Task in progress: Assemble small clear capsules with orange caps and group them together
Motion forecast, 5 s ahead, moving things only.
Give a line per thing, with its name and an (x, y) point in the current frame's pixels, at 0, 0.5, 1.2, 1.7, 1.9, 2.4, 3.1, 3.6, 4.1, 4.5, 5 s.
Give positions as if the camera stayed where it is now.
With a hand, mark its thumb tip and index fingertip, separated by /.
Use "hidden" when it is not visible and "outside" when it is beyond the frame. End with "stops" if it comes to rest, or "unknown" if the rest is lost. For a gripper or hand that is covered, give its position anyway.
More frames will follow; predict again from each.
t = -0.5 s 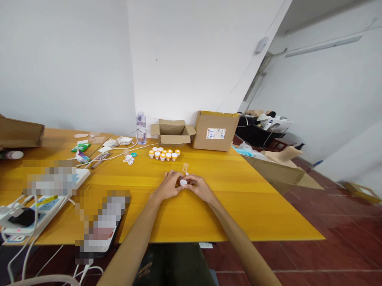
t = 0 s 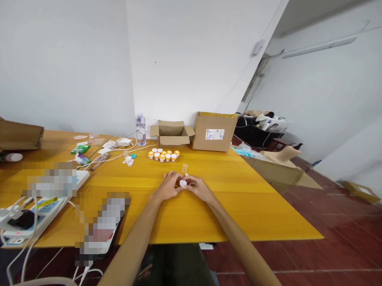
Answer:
small white die: (187, 175) (187, 175) (191, 172) (178, 189) (177, 191) (181, 181) (186, 175) (185, 175) (185, 177) stops
small white die: hidden hidden hidden (171, 176) (171, 175) (175, 171) (180, 172) (182, 174) (182, 177) stops
left hand: (182, 188)/(184, 182) (181, 188)/(184, 182) (183, 185)/(185, 181) (171, 179)/(176, 173) (171, 177)/(175, 177) (175, 170)/(176, 172) (182, 174)/(179, 170) (185, 177)/(181, 174) stops
right hand: (180, 187)/(180, 183) (188, 178)/(185, 175) (190, 173)/(190, 174) (180, 192)/(177, 187) (178, 195)/(176, 192) (182, 183)/(181, 181) (187, 176)/(186, 175) (186, 177)/(185, 175) (186, 178)/(184, 177) stops

